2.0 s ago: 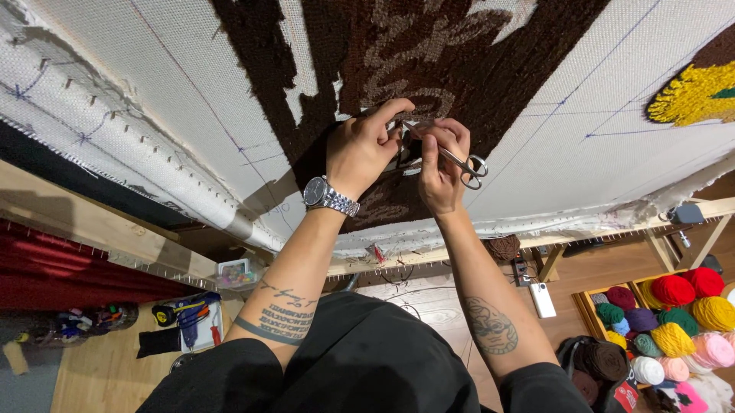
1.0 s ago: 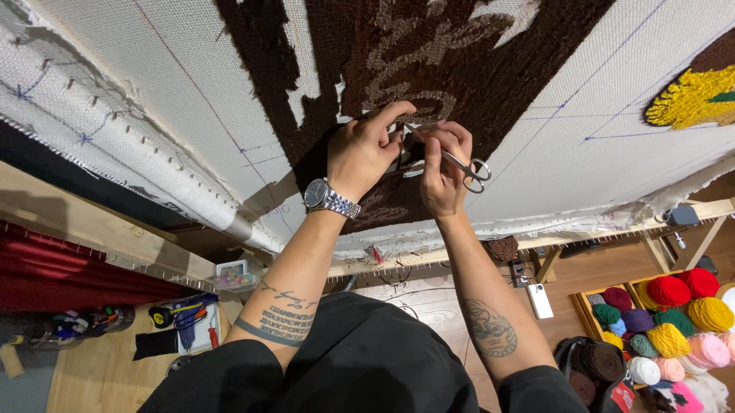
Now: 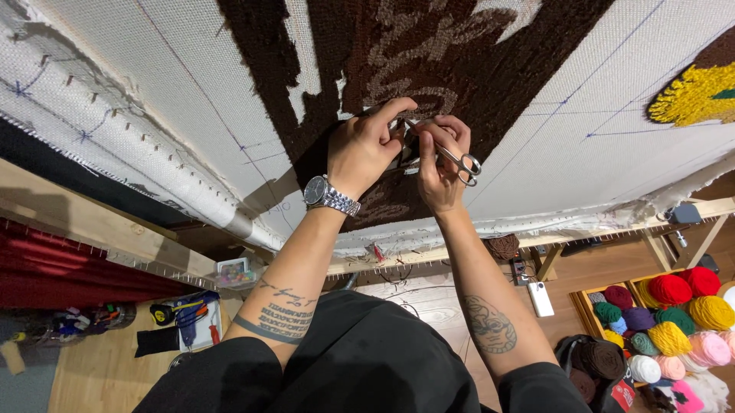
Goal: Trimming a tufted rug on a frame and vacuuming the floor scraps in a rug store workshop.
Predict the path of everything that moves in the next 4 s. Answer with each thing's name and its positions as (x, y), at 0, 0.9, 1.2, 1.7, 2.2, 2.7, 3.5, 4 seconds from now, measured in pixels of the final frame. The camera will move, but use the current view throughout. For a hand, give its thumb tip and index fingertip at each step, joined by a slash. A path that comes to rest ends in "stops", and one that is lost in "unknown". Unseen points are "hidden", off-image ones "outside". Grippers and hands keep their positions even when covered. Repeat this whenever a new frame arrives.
silver metal scissors: (448, 154) (472, 162) (474, 163) (472, 178) (468, 187) (455, 212) (463, 200) (434, 193)
left hand: (397, 139)/(412, 103) (407, 117)/(414, 101) (405, 138)/(410, 106) (400, 183)/(398, 166) (393, 184)/(406, 146) (391, 197)/(400, 154) (398, 180)/(404, 156) (396, 165)/(401, 145)
right hand: (424, 134)/(420, 128) (454, 142)/(446, 138) (458, 148)/(447, 150) (465, 166)/(450, 182) (456, 181)/(447, 209) (446, 205)/(441, 231) (441, 194)/(439, 184) (415, 179)/(415, 171)

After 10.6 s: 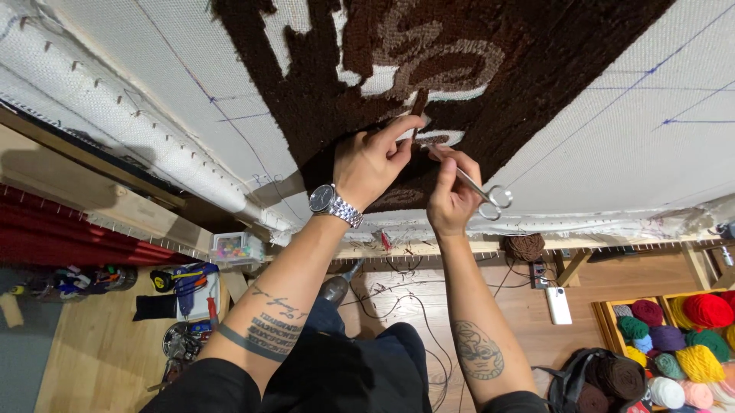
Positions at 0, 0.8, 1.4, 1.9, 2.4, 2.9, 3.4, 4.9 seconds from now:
silver metal scissors: (469, 180) (506, 185) (468, 204) (454, 215) (461, 211) (470, 209) (485, 194) (475, 191)
left hand: (409, 145)/(419, 120) (411, 198)/(406, 179) (422, 205)/(421, 192) (422, 215)/(431, 205) (434, 215)/(445, 206) (440, 203)/(422, 177) (424, 168)/(426, 172) (418, 164)/(418, 171)
right hand: (447, 161)/(446, 153) (496, 188)/(487, 203) (460, 207)/(460, 210) (485, 227)/(477, 214) (488, 224)/(464, 211) (499, 233)/(487, 224) (508, 216)/(499, 216) (498, 207)/(488, 213)

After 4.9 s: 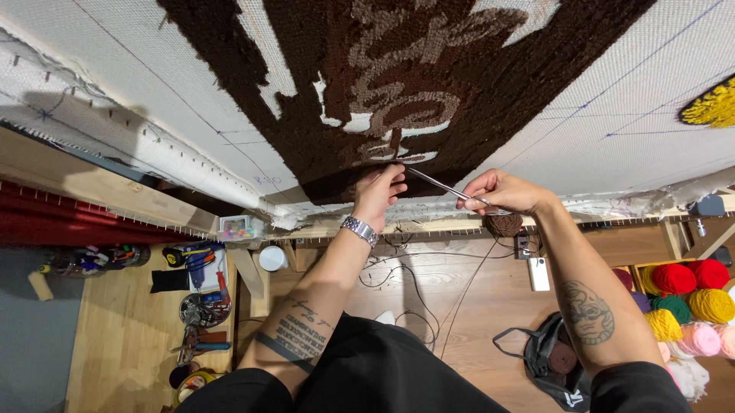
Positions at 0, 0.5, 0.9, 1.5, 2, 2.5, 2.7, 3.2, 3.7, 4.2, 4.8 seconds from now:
silver metal scissors: (449, 189) (444, 186) (446, 188) (444, 186) (444, 186) (443, 186) (442, 187) (447, 198) (444, 209) (444, 224) (478, 260)
left hand: (399, 166)/(400, 171) (390, 169)/(397, 174) (401, 166)/(401, 173) (399, 168)/(398, 174) (402, 163)/(401, 172) (402, 169)/(399, 177) (401, 169)/(400, 177) (390, 184)/(395, 187) (390, 184)/(392, 193) (400, 204)/(401, 194) (372, 246)/(377, 250)
right hand: (466, 205)/(460, 208) (457, 199)/(451, 208) (460, 202)/(455, 211) (459, 201)/(453, 209) (457, 200)/(452, 208) (457, 201)/(452, 209) (456, 203)/(452, 210) (461, 214)/(457, 220) (462, 225)/(459, 231) (455, 243)/(450, 251) (468, 283)/(470, 272)

